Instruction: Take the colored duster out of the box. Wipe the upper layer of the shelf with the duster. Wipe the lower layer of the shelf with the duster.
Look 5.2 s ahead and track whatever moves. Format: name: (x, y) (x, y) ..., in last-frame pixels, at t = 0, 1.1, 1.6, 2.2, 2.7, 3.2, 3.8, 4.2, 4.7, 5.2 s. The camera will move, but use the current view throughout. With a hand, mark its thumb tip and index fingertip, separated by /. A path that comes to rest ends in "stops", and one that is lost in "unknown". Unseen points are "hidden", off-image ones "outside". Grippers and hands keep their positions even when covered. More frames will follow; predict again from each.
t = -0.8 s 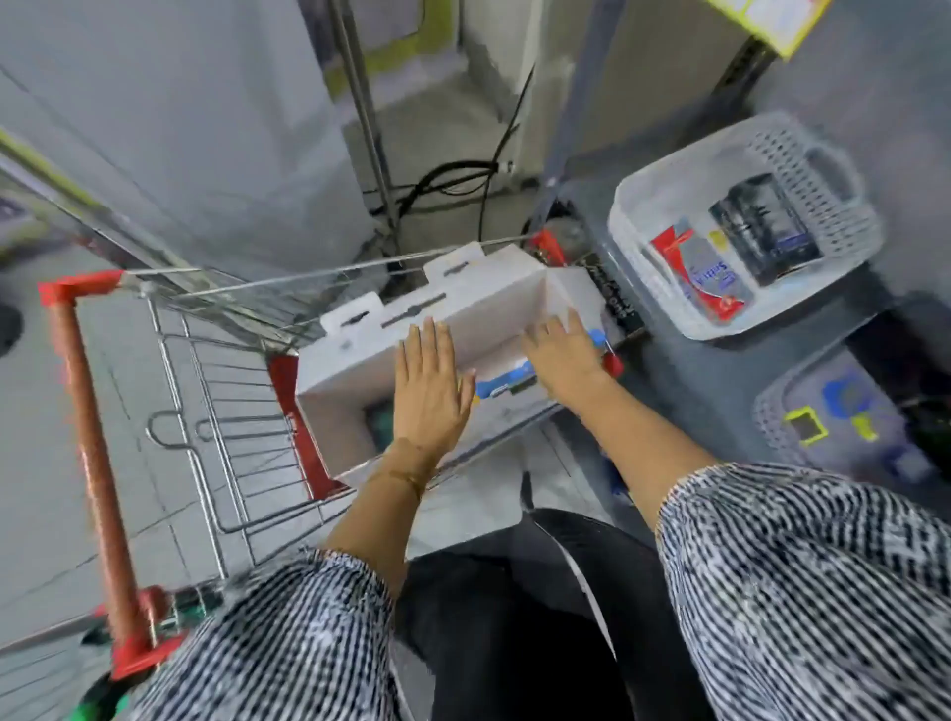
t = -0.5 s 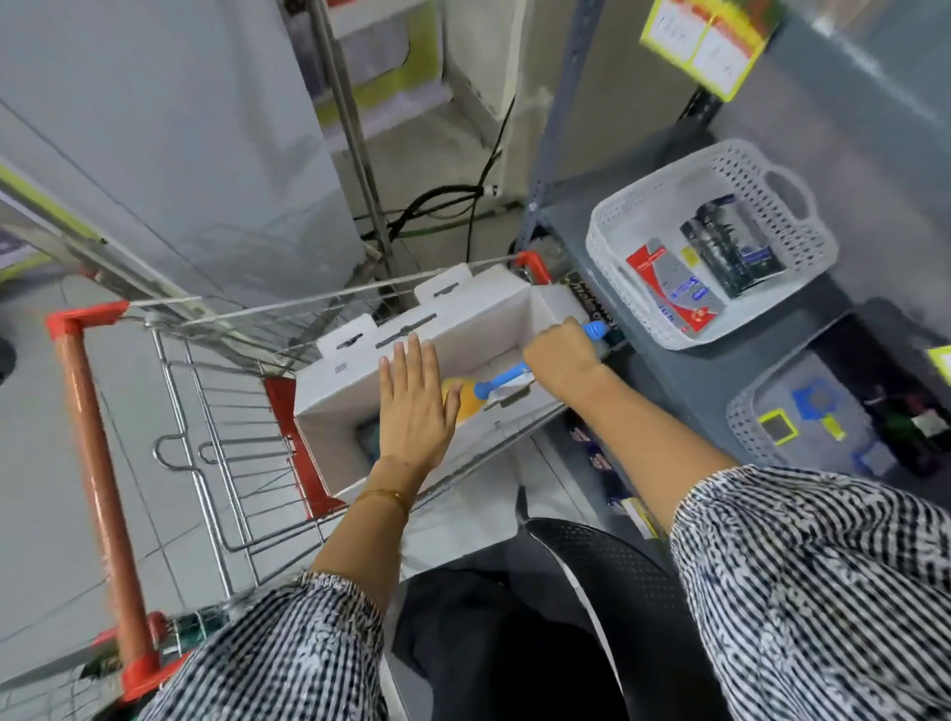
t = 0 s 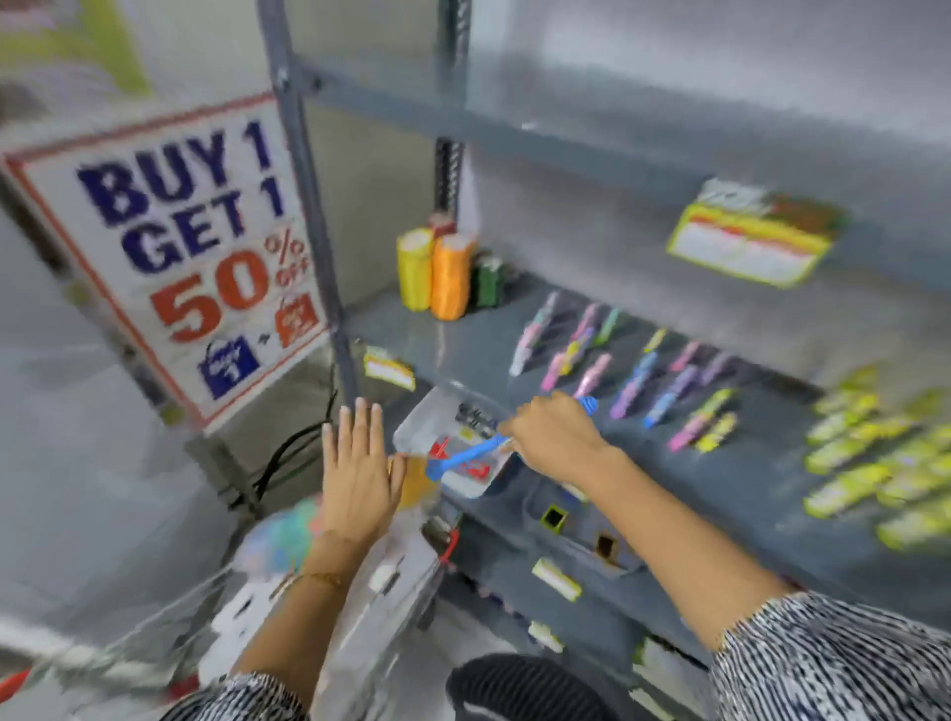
rainbow duster with blue handle: (413, 482) hidden outside outside outside hidden outside outside outside (735, 51)
left hand: (401, 451)/(374, 419) outside outside outside outside/(914, 93) (901, 178)/(829, 133) (901, 173)/(825, 129) (817, 146)/(744, 109) (803, 161)/(731, 113) (676, 139)/(614, 76)

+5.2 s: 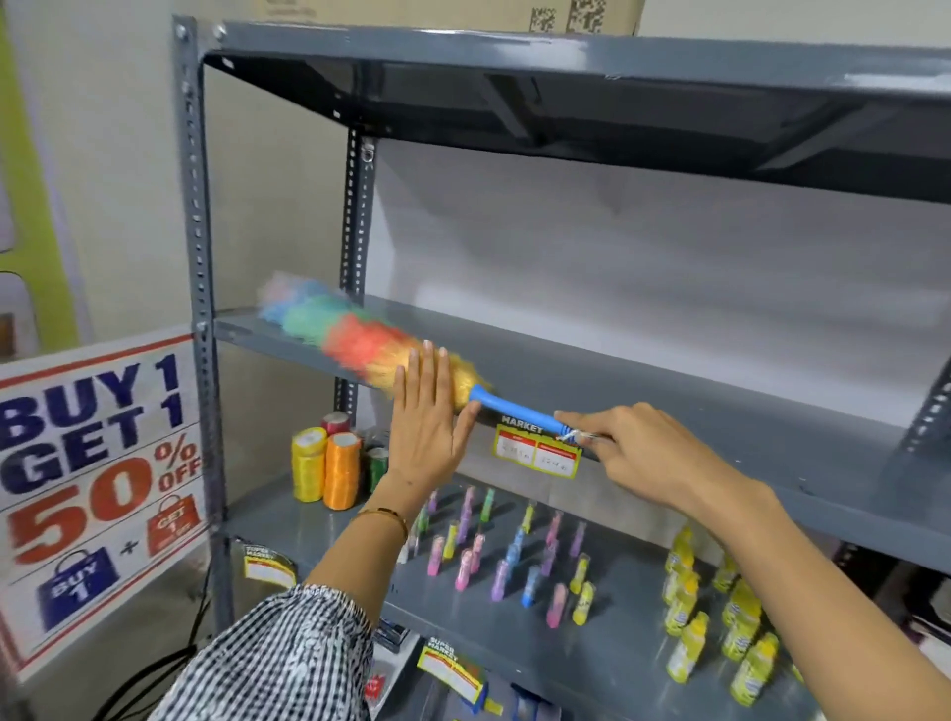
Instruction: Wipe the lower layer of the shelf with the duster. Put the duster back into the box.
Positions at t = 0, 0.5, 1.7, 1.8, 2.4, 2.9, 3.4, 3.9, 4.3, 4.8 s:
rainbow duster with blue handle: (455, 381) (580, 346) (484, 313) (476, 315) (404, 337) (410, 378) (806, 436) (605, 415) (333, 466) outside
left hand: (475, 390)/(439, 349) (546, 371)/(520, 341) (510, 376)/(494, 328) (509, 376)/(493, 329) (500, 364)/(470, 323) (514, 390)/(485, 349) (639, 446)/(602, 404) (568, 424)/(538, 378) (359, 474)/(338, 417) outside
right hand: (589, 426)/(546, 403) (685, 392)/(667, 384) (581, 338)/(572, 336) (579, 332)/(567, 330) (537, 351)/(512, 338) (610, 401)/(583, 380) outside (780, 486)/(737, 452) (478, 461)/(441, 440) (287, 642)/(268, 655)

